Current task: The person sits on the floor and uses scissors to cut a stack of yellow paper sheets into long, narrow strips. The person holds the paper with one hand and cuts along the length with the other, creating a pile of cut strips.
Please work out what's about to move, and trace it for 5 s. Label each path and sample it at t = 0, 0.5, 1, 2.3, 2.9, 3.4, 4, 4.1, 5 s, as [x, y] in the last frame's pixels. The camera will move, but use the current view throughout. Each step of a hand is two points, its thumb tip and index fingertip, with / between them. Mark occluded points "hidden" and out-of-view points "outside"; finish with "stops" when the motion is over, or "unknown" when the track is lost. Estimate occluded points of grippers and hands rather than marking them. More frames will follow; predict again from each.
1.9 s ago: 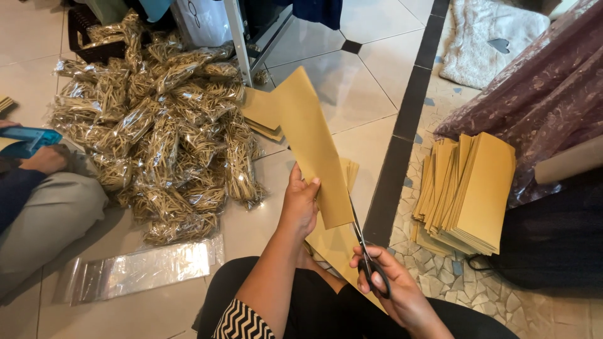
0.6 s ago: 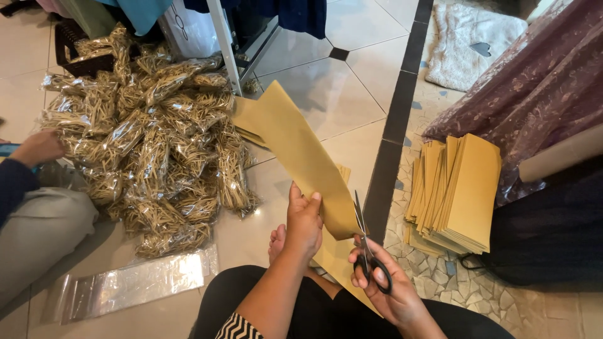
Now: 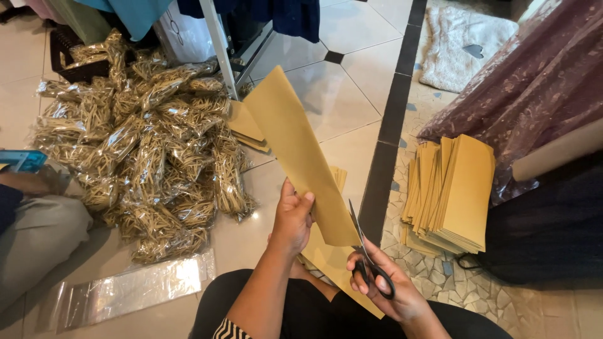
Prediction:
black-handled scissors: [365, 252] [368, 254] [370, 250] [381, 239] [390, 234] [399, 226] [404, 224] [406, 223] [412, 218]
yellow paper sheet: [301, 158] [309, 160] [312, 163] [342, 188] [357, 199] [368, 212] [374, 218] [375, 222] [381, 237]
left hand: [312, 193]/[303, 171] [315, 198]/[308, 173] [315, 198]/[309, 174] [339, 216]/[336, 193] [350, 226]/[352, 204] [356, 236]/[359, 209] [360, 241]/[362, 214] [361, 244]/[364, 216] [361, 257]/[368, 231]
right hand: [378, 278]/[361, 237] [382, 277]/[354, 244] [380, 271]/[360, 245] [383, 256]/[371, 231] [392, 246]/[379, 222] [401, 241]/[388, 217] [405, 240]/[392, 217] [406, 238]/[395, 218] [414, 229]/[403, 217]

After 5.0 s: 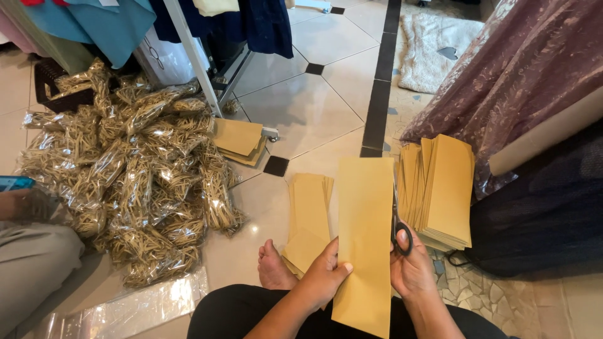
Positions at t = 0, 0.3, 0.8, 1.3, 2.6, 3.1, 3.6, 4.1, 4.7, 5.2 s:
black-handled scissors: [397, 221] [397, 221] [403, 216] [398, 233] [417, 220] [373, 240] [376, 233] [387, 234] [402, 223] [371, 224]
yellow paper sheet: [365, 243] [366, 249] [330, 261] [198, 241] [259, 268] stops
yellow paper sheet: [304, 252] [304, 252] [304, 252] [304, 252] [372, 202] [325, 217] [331, 220] [343, 215] [356, 226] [278, 181]
left hand: [350, 264]/[356, 237] [348, 269]/[352, 240] [302, 262]/[299, 232] [262, 224]/[256, 208] [313, 215]/[307, 204] [313, 228]/[311, 229] [322, 227]/[314, 205] [330, 242]/[324, 214] [335, 251]/[333, 218] [291, 213]/[282, 197]
right hand: [398, 232]/[388, 220] [398, 231]/[390, 225] [397, 224]/[396, 214] [382, 241]/[390, 244] [386, 224]/[388, 213] [352, 239]/[348, 239] [350, 237]/[345, 231] [360, 229]/[361, 233] [377, 218]/[382, 224] [381, 231]/[369, 217]

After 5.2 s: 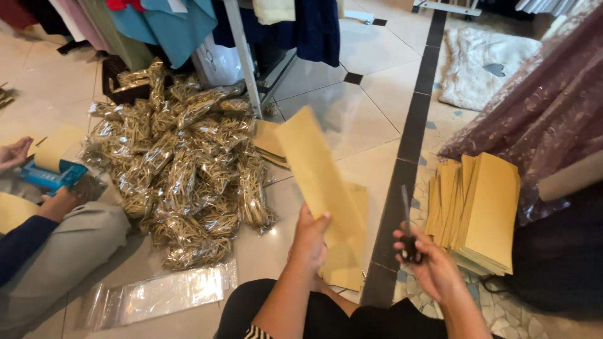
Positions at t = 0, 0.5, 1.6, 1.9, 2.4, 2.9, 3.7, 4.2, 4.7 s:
black-handled scissors: [408, 234] [371, 262] [371, 263] [372, 266] [372, 268] [378, 265] [384, 262] stops
yellow paper sheet: [320, 181] [302, 179] [310, 170] [308, 166] [310, 165] [321, 167] [329, 167] [333, 169] [339, 174]
left hand: [328, 213]/[320, 197] [317, 207]/[312, 191] [327, 212]/[317, 191] [325, 211]/[315, 189] [329, 214]/[319, 189] [331, 220]/[325, 193] [339, 222]/[333, 195] [343, 224]/[337, 196] [342, 226]/[337, 200]
right hand: [418, 241]/[405, 226] [391, 298]/[366, 268] [387, 295]/[369, 265] [388, 299]/[365, 269] [386, 302]/[367, 272] [392, 297]/[375, 266] [393, 288]/[384, 246] [393, 286]/[377, 250] [395, 284]/[379, 254]

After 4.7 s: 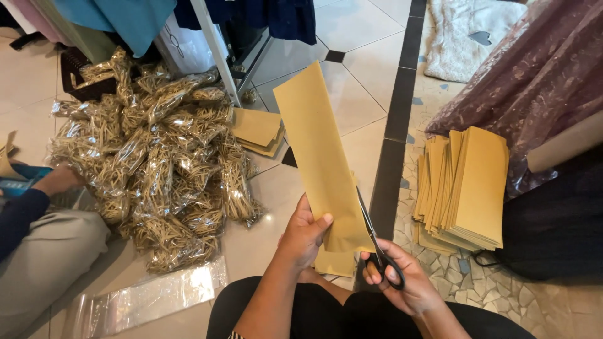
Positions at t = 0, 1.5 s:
yellow paper sheet: [323, 160] [337, 168]
left hand: [331, 215]/[324, 187] [346, 217]/[342, 191]
right hand: [388, 271]/[370, 241] [386, 261]/[378, 231]

